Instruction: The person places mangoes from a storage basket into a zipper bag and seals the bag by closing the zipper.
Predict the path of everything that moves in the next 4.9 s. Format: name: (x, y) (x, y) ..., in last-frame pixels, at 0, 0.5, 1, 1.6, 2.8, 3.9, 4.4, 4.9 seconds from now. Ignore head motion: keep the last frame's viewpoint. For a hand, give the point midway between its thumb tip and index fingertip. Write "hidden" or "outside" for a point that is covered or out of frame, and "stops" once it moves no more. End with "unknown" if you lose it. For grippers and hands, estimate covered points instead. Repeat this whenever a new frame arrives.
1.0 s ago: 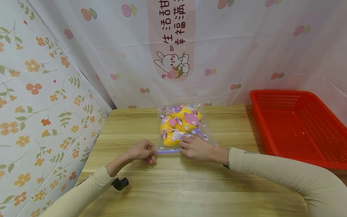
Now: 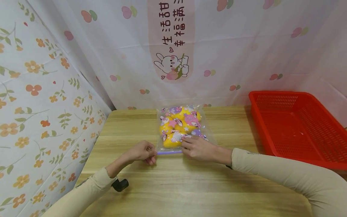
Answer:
right hand: (186, 151) (189, 151) (191, 151) (193, 151) (198, 152) (201, 153) (202, 152) (204, 152)

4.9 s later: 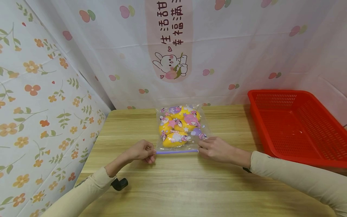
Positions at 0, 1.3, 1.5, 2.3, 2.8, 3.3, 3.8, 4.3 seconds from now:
right hand: (203, 151) (204, 152) (205, 152) (207, 152) (208, 153) (211, 152) (213, 151) (215, 151)

